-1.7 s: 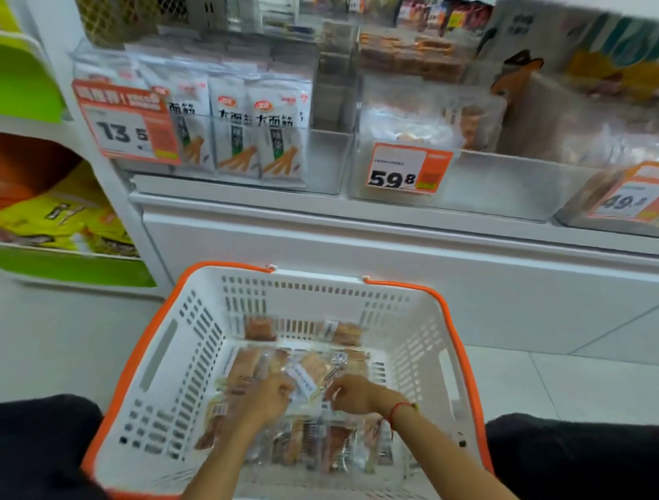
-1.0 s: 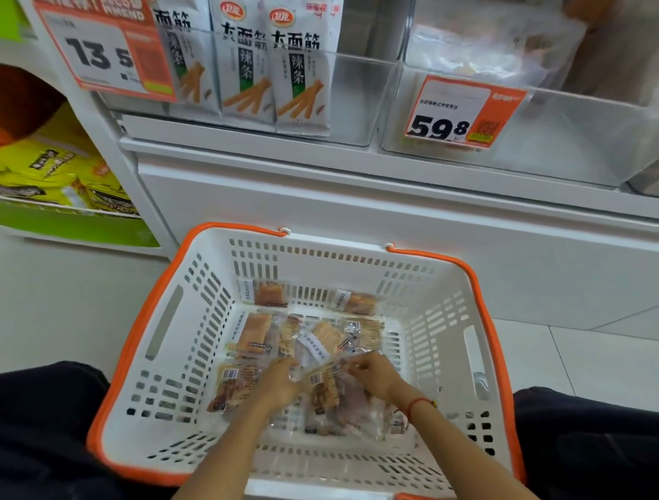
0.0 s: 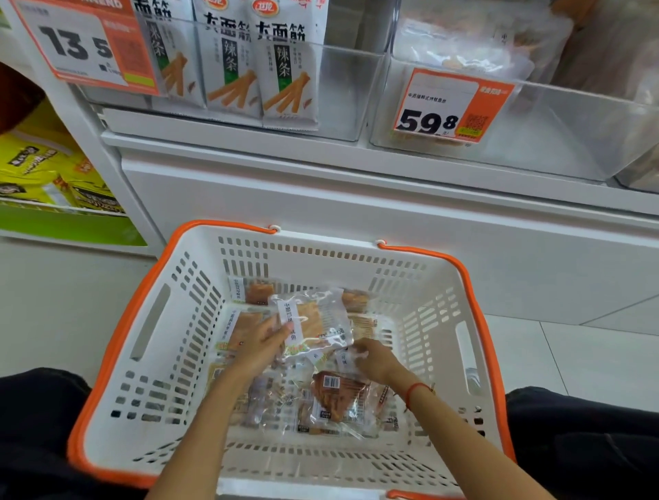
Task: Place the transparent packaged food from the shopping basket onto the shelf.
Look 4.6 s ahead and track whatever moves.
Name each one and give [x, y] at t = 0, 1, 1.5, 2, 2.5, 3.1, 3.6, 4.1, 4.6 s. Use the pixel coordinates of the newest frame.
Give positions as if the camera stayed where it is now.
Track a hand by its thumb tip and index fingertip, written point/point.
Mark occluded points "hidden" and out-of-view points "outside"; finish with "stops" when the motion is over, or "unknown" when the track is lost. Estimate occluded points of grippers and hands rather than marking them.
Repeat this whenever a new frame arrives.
clear packet of squid strips: [312, 323] [271, 341] [274, 339] [277, 336] [279, 333] hidden hidden hidden hidden
clear packet of reddish squid: [341, 398] [277, 329] [282, 326] [274, 329] [288, 330] hidden hidden hidden hidden
clear packet of squid strips: hidden [348, 410] [359, 405] [346, 394] [309, 327] [328, 299] [449, 169] outside [591, 30]
left hand: [296, 321]/[294, 313] [260, 313]/[286, 319] [276, 319]/[253, 309] [265, 318]/[247, 315] [262, 318]/[288, 322] [313, 280]/[289, 272] [425, 193]/[413, 155] [649, 21]/outside [566, 36]/[531, 1]
right hand: [356, 359]/[350, 348] [308, 346]/[285, 338] [364, 383]/[358, 356] [363, 385]/[363, 382] [321, 325]/[325, 324] [331, 294]/[329, 287] [465, 185]/[478, 152] outside [592, 46]/[638, 27]

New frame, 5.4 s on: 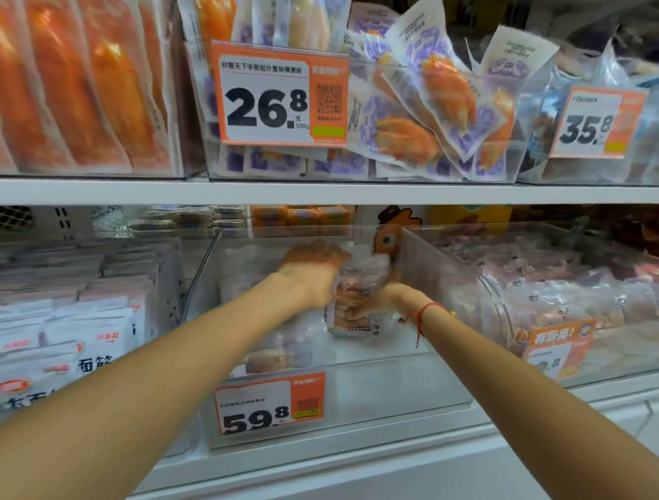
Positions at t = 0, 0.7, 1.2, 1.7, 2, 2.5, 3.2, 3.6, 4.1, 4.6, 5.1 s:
clear packet of squid strips: [355, 299] [357, 303] [361, 306] [363, 308] stops
left hand: [336, 282]/[350, 250] [331, 299]/[346, 298] [338, 307]/[344, 299] [352, 303]/[353, 287] [343, 291]/[356, 276] outside outside outside outside outside outside
right hand: [350, 311]/[398, 290] [356, 318]/[361, 261] [378, 318]/[368, 317] [381, 324]/[372, 306] [381, 302]/[373, 290] outside outside outside outside outside outside

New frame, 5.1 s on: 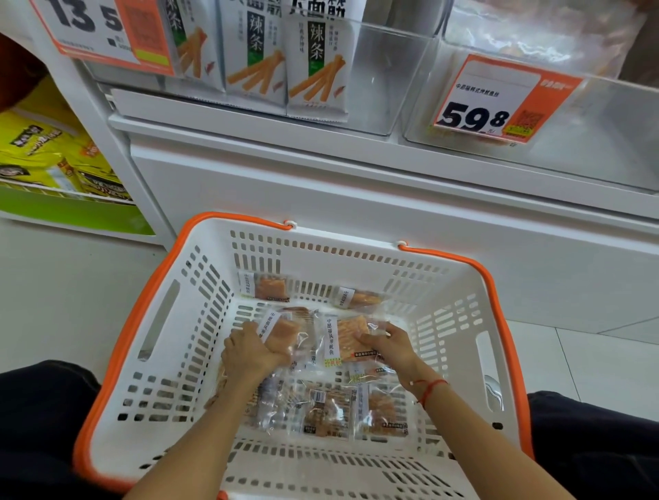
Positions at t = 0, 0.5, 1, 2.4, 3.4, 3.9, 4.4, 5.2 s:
clear packet of pale squid: [348, 338] [353, 338] [326, 345] hidden hidden hidden hidden hidden
clear packet of orange squid: [280, 333] [305, 333] [313, 340] hidden hidden hidden hidden hidden
clear packet of squid strips: [358, 299] [358, 299] [358, 299] [332, 352] [430, 241] outside [625, 38] [557, 83]
left hand: [293, 359]/[253, 327] [303, 339]/[289, 322] [322, 328]/[298, 323] [304, 315]/[311, 323] [411, 236]/[417, 216] outside [641, 16]/outside [580, 56]/outside
right hand: [355, 337]/[360, 328] [356, 337]/[360, 332] [327, 338]/[335, 334] [342, 333]/[341, 330] [465, 249]/[466, 249] outside outside [584, 95]/[615, 32]

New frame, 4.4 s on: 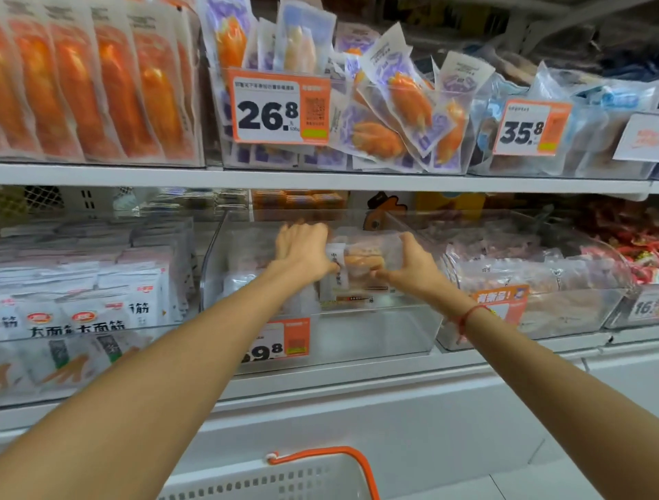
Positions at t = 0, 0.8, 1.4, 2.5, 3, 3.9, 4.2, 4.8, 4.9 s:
clear packet of squid strips: [359, 262] [346, 284] [349, 286] [349, 300] stops
left hand: [344, 262]/[326, 235] [334, 280]/[325, 249] [326, 259]/[325, 247] outside outside outside outside outside outside
right hand: [371, 272]/[390, 241] [357, 294]/[361, 253] [367, 277]/[369, 243] outside outside outside outside outside outside

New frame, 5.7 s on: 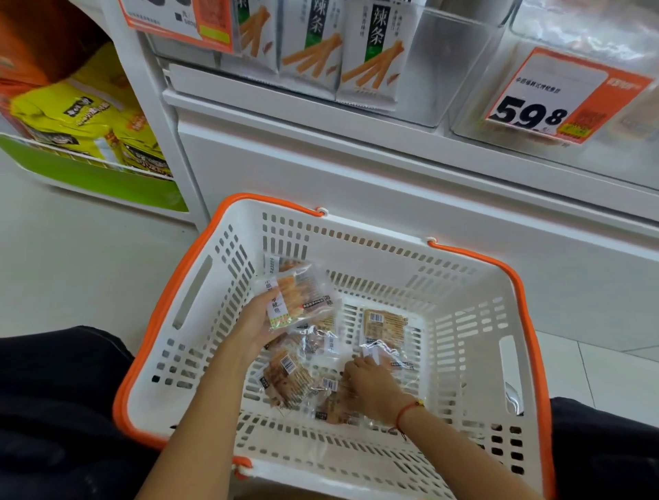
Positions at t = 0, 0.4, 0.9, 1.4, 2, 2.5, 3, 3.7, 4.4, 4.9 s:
clear packet of orange squid: [292, 296] [299, 295] [345, 326] [330, 326] [328, 319] [303, 305] hidden hidden hidden hidden
clear packet of brown squid: [338, 399] [364, 379] [358, 300] [389, 289] [365, 328] [328, 300] [313, 301] [565, 163] outside outside
left hand: [279, 291]/[289, 290] [281, 291]/[288, 292] [338, 310]/[350, 312] [323, 309]/[328, 315] [322, 298]/[343, 313] [290, 299]/[306, 299] [317, 295]/[319, 290] [523, 163]/[539, 177] outside outside/[638, 35]
right hand: [349, 393]/[351, 379] [373, 368]/[347, 346] [377, 309]/[365, 312] [391, 262]/[389, 278] [355, 289]/[356, 289] [354, 315]/[352, 316] [332, 316]/[343, 315] [578, 155]/[566, 159] outside outside

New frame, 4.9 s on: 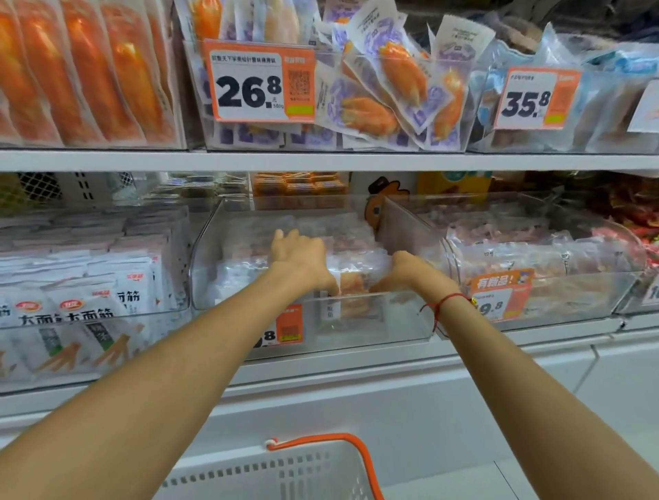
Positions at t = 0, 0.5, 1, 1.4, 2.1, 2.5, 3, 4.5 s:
clear packet of brown squid: [352, 280] [346, 292] [351, 295] stops
left hand: [342, 287]/[319, 257] [335, 289]/[320, 255] [313, 258]/[321, 237] [216, 434]/[222, 429] outside outside outside outside
right hand: [369, 291]/[383, 282] [360, 283]/[376, 267] [351, 255]/[354, 245] [281, 447]/[275, 447] outside outside outside outside

